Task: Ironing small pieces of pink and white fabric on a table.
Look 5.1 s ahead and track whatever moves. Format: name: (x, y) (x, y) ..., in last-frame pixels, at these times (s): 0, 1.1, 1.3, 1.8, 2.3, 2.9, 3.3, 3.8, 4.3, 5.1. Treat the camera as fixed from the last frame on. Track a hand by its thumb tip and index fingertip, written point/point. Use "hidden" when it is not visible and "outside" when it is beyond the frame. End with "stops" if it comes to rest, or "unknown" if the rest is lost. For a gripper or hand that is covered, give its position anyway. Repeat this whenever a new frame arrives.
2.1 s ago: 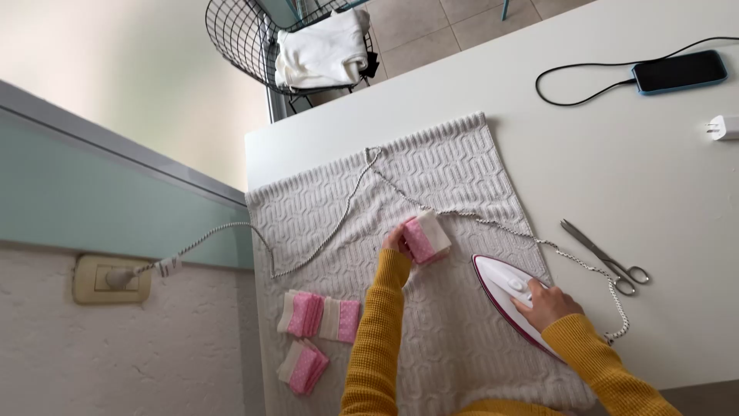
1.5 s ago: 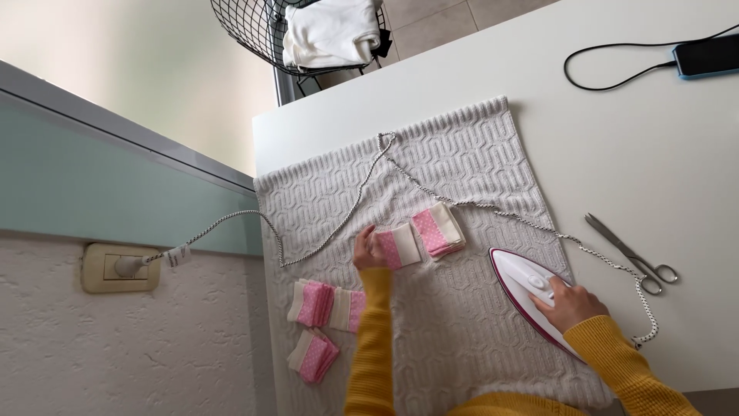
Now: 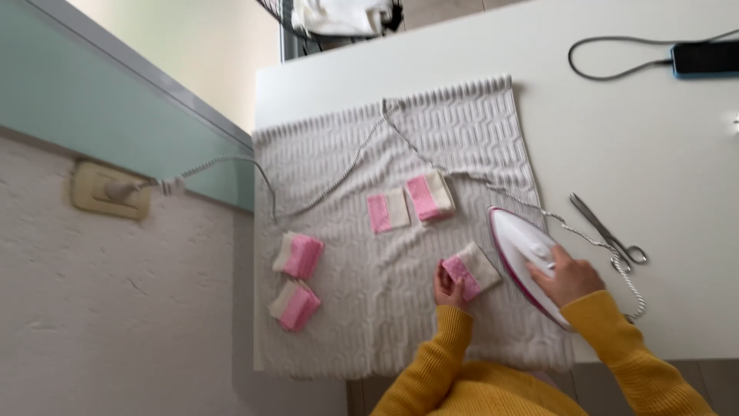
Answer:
white and magenta iron: (527, 260) (476, 277) (472, 274) (478, 283) (476, 280) (483, 282) (491, 271) (492, 273) (480, 274) (536, 262)
pink and white fabric piece: (471, 272) hidden hidden (421, 266) (421, 266) (421, 266) (421, 266) (421, 266) (447, 266) (471, 266)
left hand: (460, 278)/(442, 260) (441, 298)/(431, 273) (442, 299)/(431, 274) (441, 299)/(431, 275) (438, 295)/(431, 272) (442, 296)/(437, 273) (459, 287)/(442, 259) (447, 287)/(431, 259) (441, 264)/(436, 255) (453, 252)/(445, 249)
right hand: (529, 266)/(550, 258) (477, 280)/(491, 270) (474, 277)/(488, 263) (480, 288)/(494, 275) (478, 286)/(493, 270) (486, 283)/(502, 273) (492, 271)/(509, 264) (492, 272)/(506, 260) (482, 276)/(500, 268) (535, 256)/(557, 248)

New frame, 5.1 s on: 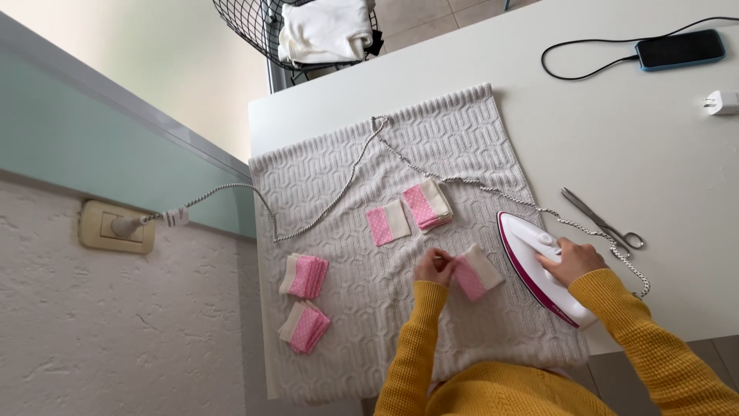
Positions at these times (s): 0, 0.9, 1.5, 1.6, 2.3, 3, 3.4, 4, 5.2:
white and magenta iron: (539, 263) (483, 277) (474, 288) (469, 286) (473, 290) (503, 273) (512, 263) (512, 264) (529, 258)
pink and white fabric piece: (476, 273) (459, 286) (459, 286) (459, 286) (459, 286) (459, 286) (464, 277) (403, 242) (383, 221)
left hand: (456, 260)/(448, 258) (448, 308)/(446, 299) (443, 310)/(439, 307) (446, 313)/(443, 309) (444, 312)/(440, 306) (443, 282)/(434, 283) (436, 279)/(432, 279) (388, 236)/(394, 229) (315, 330)/(305, 319)
right hand: (538, 257)/(558, 247) (488, 286)/(493, 268) (481, 299)/(487, 279) (474, 295)/(481, 276) (480, 299)/(486, 283) (510, 274)/(516, 260) (518, 263)/(527, 247) (518, 265)/(526, 248) (531, 256)/(545, 243)

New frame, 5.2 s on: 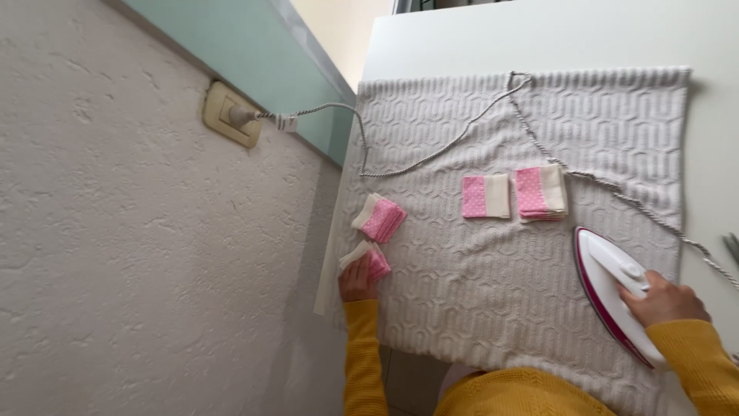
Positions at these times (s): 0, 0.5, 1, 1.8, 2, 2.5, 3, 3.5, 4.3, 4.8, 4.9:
white and magenta iron: (615, 289) (618, 294) (551, 289) (540, 289) (533, 281) (537, 293) (538, 294) (539, 291) (586, 301) (622, 311) (621, 311)
pink and white fabric piece: (365, 261) (541, 256) (518, 280) hidden hidden hidden hidden hidden (529, 270) (532, 232) (531, 238)
left hand: (369, 268)/(364, 255) (533, 270)/(542, 264) (486, 292)/(498, 281) (483, 285)/(491, 273) (502, 300)/(487, 268) (499, 299)/(486, 267) (499, 298)/(485, 267) (498, 298)/(485, 266) (514, 258)/(498, 256) (521, 249)/(522, 239) (526, 261)/(534, 254)
right hand: (619, 288)/(643, 281) (619, 293)/(645, 287) (555, 302)/(570, 291) (547, 301)/(559, 289) (539, 295)/(557, 287) (541, 305)/(558, 293) (546, 308)/(562, 293) (544, 303)/(560, 289) (592, 307)/(609, 301) (634, 316)/(657, 307) (632, 315)/(655, 306)

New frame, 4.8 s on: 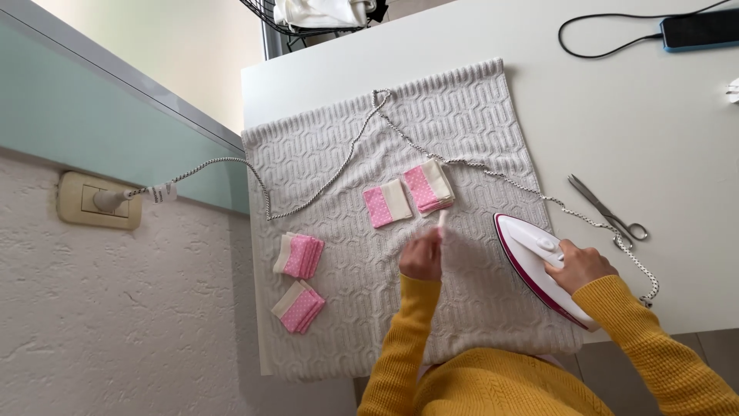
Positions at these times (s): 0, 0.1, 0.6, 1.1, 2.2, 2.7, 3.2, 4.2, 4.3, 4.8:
white and magenta iron: (538, 265) (537, 265) (486, 262) (492, 273) (459, 262) (468, 268) (474, 264) (480, 265) (492, 260) (515, 245)
pink and white fabric piece: (442, 223) (443, 228) (444, 258) (444, 258) (444, 258) (444, 258) (444, 258) (444, 258) (444, 258) (456, 252)
left hand: (438, 242)/(435, 233) (446, 251)/(450, 242) (449, 288)/(449, 274) (429, 261)/(420, 246) (432, 283)/(407, 259) (432, 282)/(406, 260) (432, 283)/(407, 261) (427, 262)/(415, 250) (434, 255)/(421, 249) (441, 246)/(434, 245)
right hand: (547, 265)/(561, 250) (545, 265)/(560, 250) (496, 272)/(507, 257) (503, 282)/(510, 267) (467, 271)/(477, 258) (475, 277)/(483, 259) (482, 269)/(490, 255) (490, 271)/(498, 257) (501, 264)/(509, 250) (522, 247)/(535, 233)

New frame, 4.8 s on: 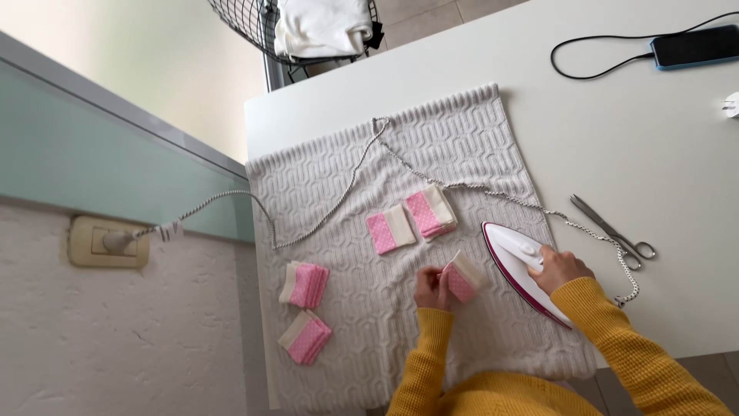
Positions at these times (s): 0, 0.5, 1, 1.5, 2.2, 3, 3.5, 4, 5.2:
white and magenta iron: (523, 267) (524, 266) (527, 267) (539, 254) (541, 265) (525, 289) (497, 283) (495, 283) (469, 288)
pink and white fabric piece: (463, 277) (434, 208) (434, 205) (428, 213) stops
pink and white fabric piece: (305, 337) (305, 337) (305, 337) (305, 337) (308, 339) (459, 287) stops
left hand: (448, 270)/(441, 269) (418, 206)/(425, 203) (422, 196)/(408, 189) (435, 223)/(413, 198) (315, 341)/(308, 329) (455, 312)/(450, 307) (477, 306)/(470, 304) (474, 311)/(469, 310) (463, 335)/(435, 310)
right hand: (530, 269)/(542, 254) (528, 267)/(541, 253) (531, 267)/(545, 253) (543, 258)/(561, 247) (539, 263)/(556, 249) (531, 289)/(544, 275) (506, 288)/(511, 267) (504, 289)/(507, 267) (482, 298)/(488, 281)

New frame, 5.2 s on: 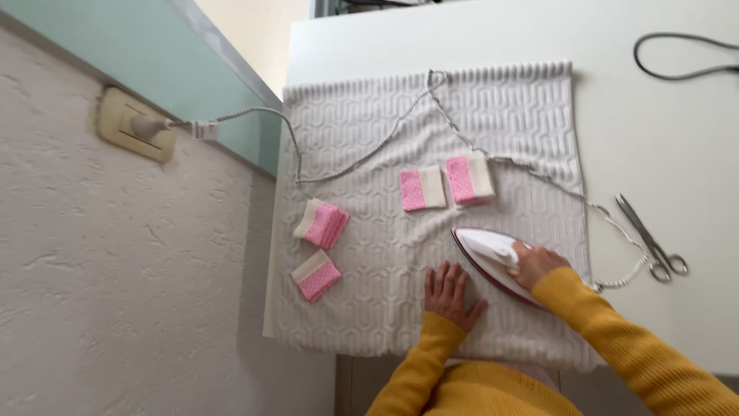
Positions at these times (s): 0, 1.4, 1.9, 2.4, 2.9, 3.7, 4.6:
white and magenta iron: (498, 261) (511, 282) (519, 266) (505, 260) (546, 290) (526, 283) (560, 281)
left hand: (484, 302)/(463, 272) (486, 311)/(460, 273) (485, 307)/(461, 270) (463, 275)/(457, 257) (492, 235)/(484, 228) (492, 229)/(481, 227) (494, 290)/(498, 282)
right hand: (510, 273)/(519, 259) (523, 289)/(531, 268) (527, 268)/(537, 253) (515, 273)/(524, 260) (558, 308)/(565, 291) (536, 294)/(541, 278) (571, 294)/(582, 273)

